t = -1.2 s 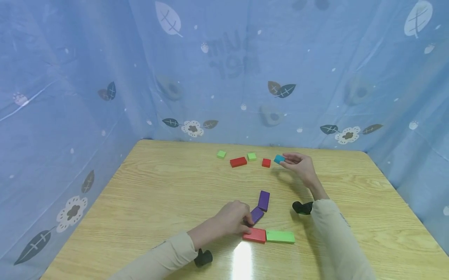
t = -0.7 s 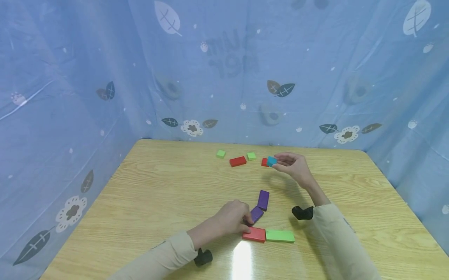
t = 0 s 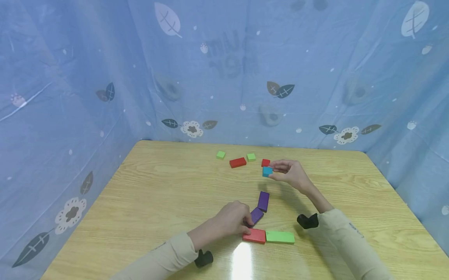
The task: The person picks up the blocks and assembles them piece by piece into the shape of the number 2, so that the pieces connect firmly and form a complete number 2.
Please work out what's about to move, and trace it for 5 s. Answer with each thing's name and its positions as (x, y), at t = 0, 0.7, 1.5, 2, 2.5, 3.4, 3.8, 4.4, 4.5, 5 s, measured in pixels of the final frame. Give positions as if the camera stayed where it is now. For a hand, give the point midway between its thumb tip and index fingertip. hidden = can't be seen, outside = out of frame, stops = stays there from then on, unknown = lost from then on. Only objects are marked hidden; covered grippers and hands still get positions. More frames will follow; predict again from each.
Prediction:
small blue square block: (267, 171) (265, 183) (263, 186) stops
right hand: (272, 171) (269, 183) (268, 185) (267, 184) (274, 171) (277, 155) (271, 159) (272, 161) (273, 160) (270, 157)

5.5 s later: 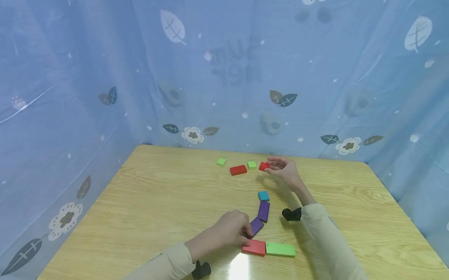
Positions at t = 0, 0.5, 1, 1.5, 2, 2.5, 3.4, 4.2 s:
small red square block: (264, 166) (260, 171) (257, 178) (259, 183) (258, 185) stops
right hand: (268, 165) (264, 170) (261, 177) (263, 180) (261, 183) (260, 185) (263, 175) (269, 152)

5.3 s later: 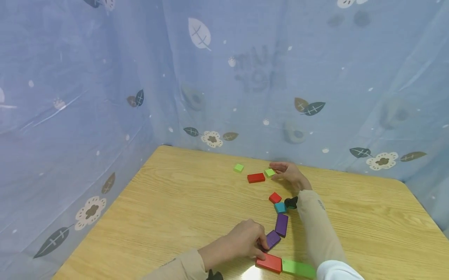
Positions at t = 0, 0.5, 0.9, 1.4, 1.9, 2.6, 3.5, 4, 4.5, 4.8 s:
small green square block: (270, 173) (274, 169) (279, 162) (275, 163) (271, 168) (267, 183) (264, 192) stops
right hand: (274, 172) (278, 170) (282, 164) (277, 164) (273, 170) (268, 186) (265, 191) (273, 177) (291, 178) (305, 214)

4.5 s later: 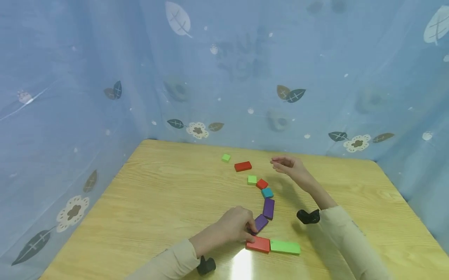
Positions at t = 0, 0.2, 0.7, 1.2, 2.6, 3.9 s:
red rectangular block: (243, 166) (243, 166) (243, 166) (243, 166) (243, 163) (225, 167)
left hand: (258, 240) (258, 239) (258, 238) (261, 205) (244, 165) (226, 170)
right hand: (276, 165) (290, 197) (294, 252) stops

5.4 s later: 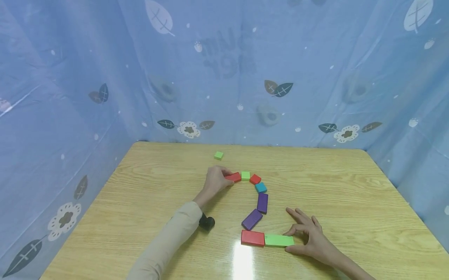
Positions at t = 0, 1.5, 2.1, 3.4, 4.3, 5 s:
small green square block: (219, 156) (219, 156) (218, 155) (206, 146) (212, 178) (220, 185)
left hand: (234, 179) (214, 152) (220, 155) (207, 147) (214, 179) (222, 188)

